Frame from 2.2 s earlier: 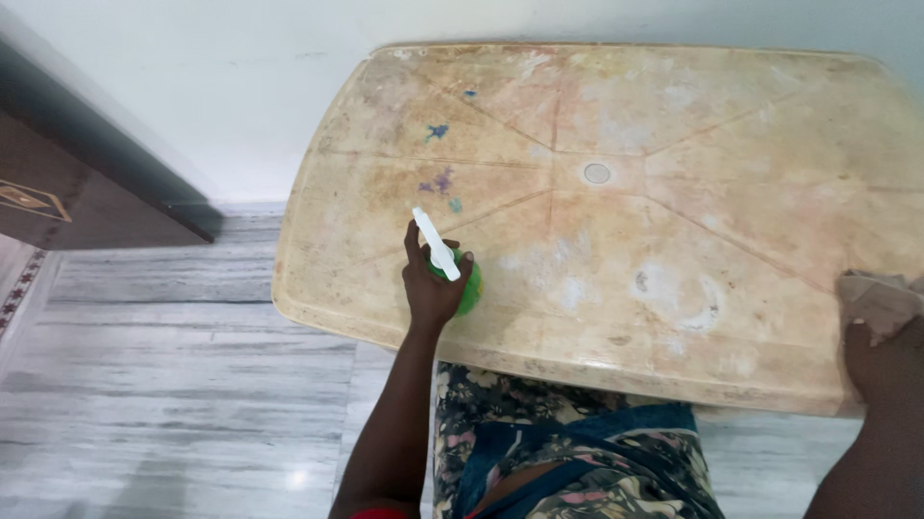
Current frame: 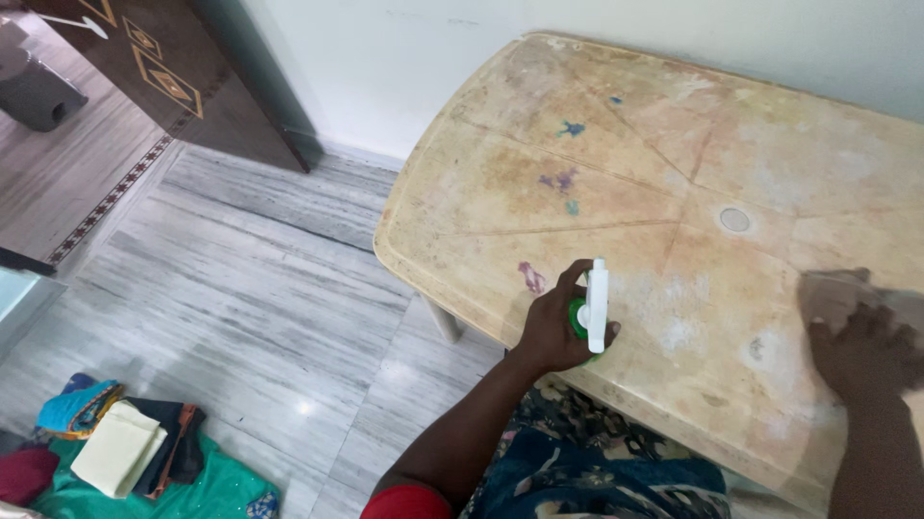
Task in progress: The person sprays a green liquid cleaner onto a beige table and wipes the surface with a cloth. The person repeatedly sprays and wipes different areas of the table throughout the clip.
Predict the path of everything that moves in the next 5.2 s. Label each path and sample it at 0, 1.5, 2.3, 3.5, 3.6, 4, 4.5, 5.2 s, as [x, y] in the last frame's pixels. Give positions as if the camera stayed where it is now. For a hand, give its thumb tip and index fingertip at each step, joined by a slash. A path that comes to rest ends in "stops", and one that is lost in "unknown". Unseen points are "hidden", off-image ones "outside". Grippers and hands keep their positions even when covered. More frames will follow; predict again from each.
brown wiping cloth: [859, 317] outside [748, 382] [799, 377] outside outside [760, 380] outside
left hand: [617, 328]/[588, 258] [615, 314]/[572, 251] [611, 314]/[573, 249] [609, 310]/[570, 247] [610, 313]/[573, 250] [612, 318]/[580, 255] [604, 319]/[575, 258] [612, 319]/[584, 257]
right hand: [784, 302]/[825, 272] outside [690, 402]/[720, 360] [743, 402]/[781, 350] [864, 428]/[920, 389] outside [689, 400]/[731, 361] outside

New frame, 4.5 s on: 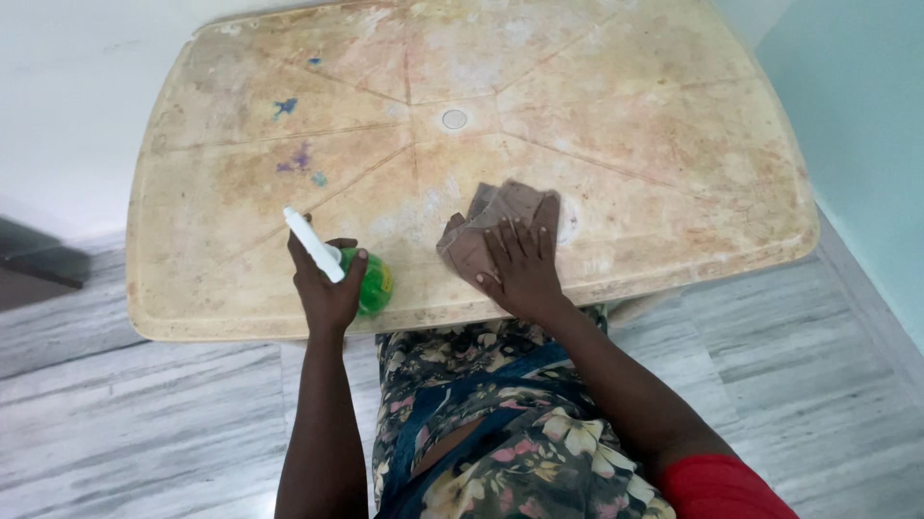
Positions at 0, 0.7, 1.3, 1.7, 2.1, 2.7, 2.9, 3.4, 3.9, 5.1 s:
green spray bottle with white nozzle: [351, 272] [357, 268] [346, 265] [357, 266] [363, 269] [358, 264] [375, 260] [522, 197] [529, 210] [626, 213]
brown wiping cloth: [500, 231] [773, 205] [450, 239] [651, 182] [678, 164] [358, 183] [367, 200] [367, 200] [355, 193] [446, 195]
left hand: [362, 254]/[302, 216] [368, 250]/[309, 211] [362, 249]/[292, 213] [373, 250]/[303, 213] [384, 258]/[319, 213] [382, 255]/[319, 211] [398, 252]/[338, 209] [492, 190]/[465, 131] [418, 171]/[378, 142] [503, 194]/[495, 166]
right hand: [480, 276]/[493, 229] [727, 228]/[764, 202] [443, 291]/[444, 243] [620, 215]/[668, 169] [642, 179]/[691, 146] [365, 231]/[346, 193] [410, 259]/[379, 208] [512, 239]/[525, 160] [507, 213]/[513, 149] [623, 180]/[621, 184]

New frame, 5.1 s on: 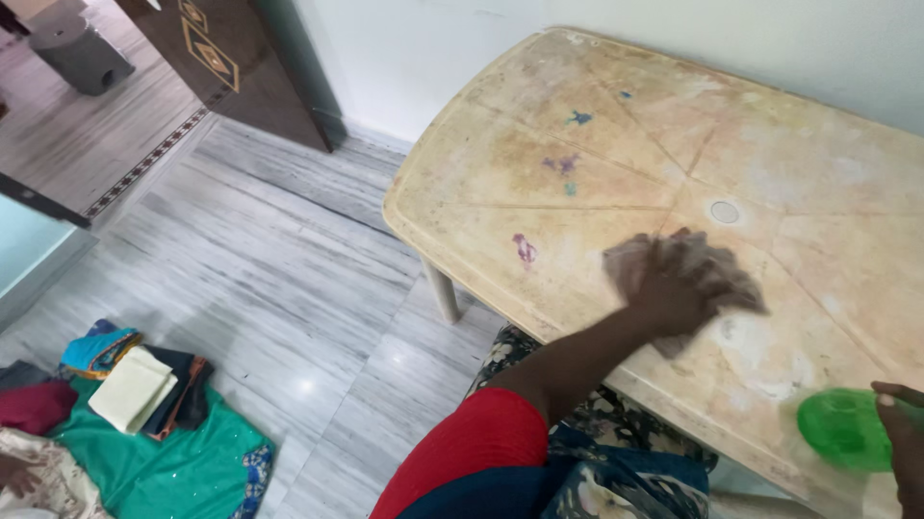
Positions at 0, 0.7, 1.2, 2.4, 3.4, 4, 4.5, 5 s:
green spray bottle with white nozzle: [855, 427] [898, 430] [878, 461] [773, 265] [676, 260] [913, 268] [721, 235] [607, 229]
brown wiping cloth: [679, 283] [520, 199] outside [557, 209] [519, 204] [524, 215] stops
left hand: [730, 316]/[736, 286] [557, 200]/[535, 168] outside [593, 220]/[575, 183] [560, 210]/[541, 178] [567, 222]/[547, 189] stops
right hand: [878, 393]/[871, 395] [885, 407]/outside [857, 445]/[923, 414] [769, 239]/[819, 214] [660, 247]/[686, 208] [913, 238]/outside [715, 208]/[739, 192] [594, 203]/[613, 181]

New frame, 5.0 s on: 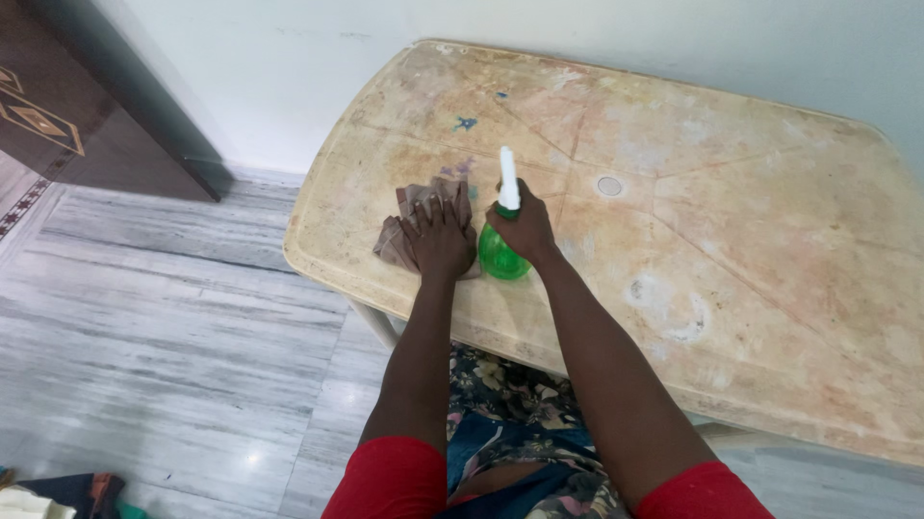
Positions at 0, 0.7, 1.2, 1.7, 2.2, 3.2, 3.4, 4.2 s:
green spray bottle with white nozzle: [505, 231] [796, 312] [772, 335] [625, 289] [667, 305] [432, 218] [419, 203] [474, 153]
brown wiping cloth: [427, 228] [433, 231] [435, 230] [435, 229] [465, 225] [533, 236] [530, 231] hidden
left hand: [471, 227]/[445, 199] [471, 231]/[449, 204] [473, 230]/[449, 204] [473, 230]/[450, 204] [507, 226]/[485, 197] [457, 216]/[399, 171] [443, 192]/[386, 160] [491, 140]/[450, 103]
right hand: [488, 209]/[500, 186] [803, 285]/[841, 278] [748, 328]/[758, 297] [595, 299]/[587, 265] [655, 289]/[673, 261] [499, 260]/[514, 223] [481, 251]/[501, 213] unknown

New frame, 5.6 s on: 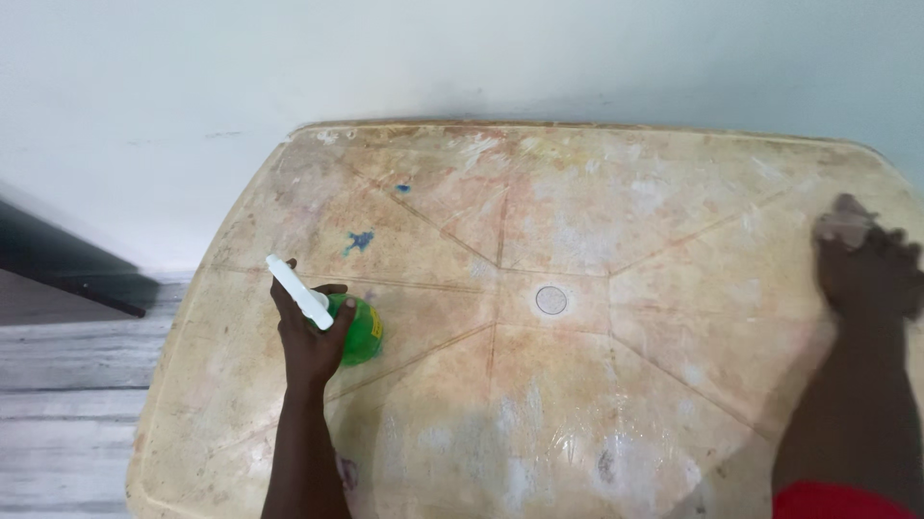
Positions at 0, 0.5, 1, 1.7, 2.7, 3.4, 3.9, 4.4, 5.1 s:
green spray bottle with white nozzle: [338, 319] [305, 344] [312, 347] [241, 355] [396, 482] outside [386, 430] [367, 371] [371, 384]
brown wiping cloth: hidden hidden [684, 227] [336, 262] [660, 385] [654, 411] [625, 441] [492, 355] [738, 331]
left hand: [353, 302]/[290, 260] [326, 330]/[261, 275] [342, 341]/[283, 274] [261, 332]/[186, 297] [424, 463]/[360, 387] outside/[532, 456] [411, 406]/[360, 345] [384, 342]/[333, 292] [398, 364]/[354, 297]

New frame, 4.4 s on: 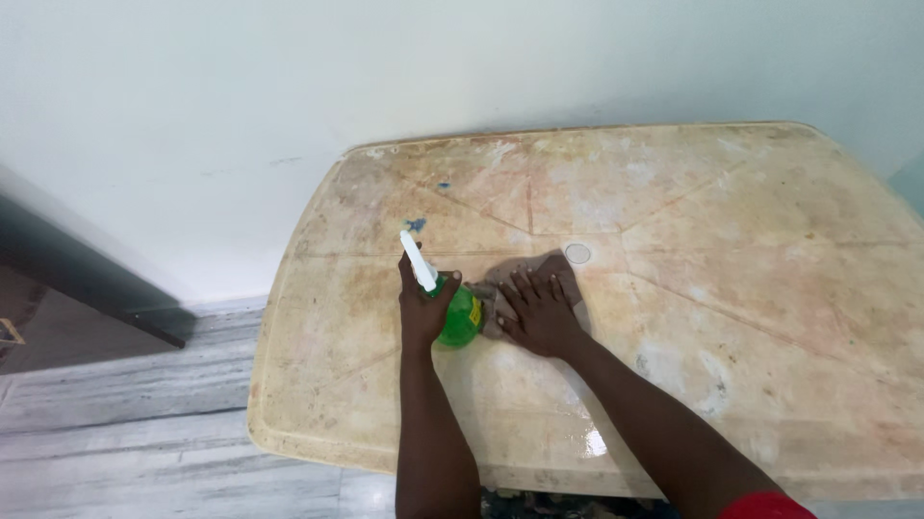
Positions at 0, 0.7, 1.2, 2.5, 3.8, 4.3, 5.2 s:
green spray bottle with white nozzle: [446, 298] [451, 306] [452, 309] [454, 307] [467, 299] [465, 293] [459, 299]
brown wiping cloth: [533, 296] [722, 264] [605, 355] [601, 391] [688, 211] [478, 247] [699, 345]
left hand: [459, 273]/[417, 243] [470, 287]/[433, 245] [472, 291]/[430, 249] [474, 290]/[430, 249] [486, 282]/[449, 237] [482, 281]/[449, 235] [475, 280]/[430, 240]
right hand: [501, 319]/[505, 280] [691, 277]/[715, 252] [579, 390]/[587, 339] [565, 439]/[575, 382] [649, 211]/[677, 186] [468, 275]/[461, 248] [658, 362]/[683, 321]

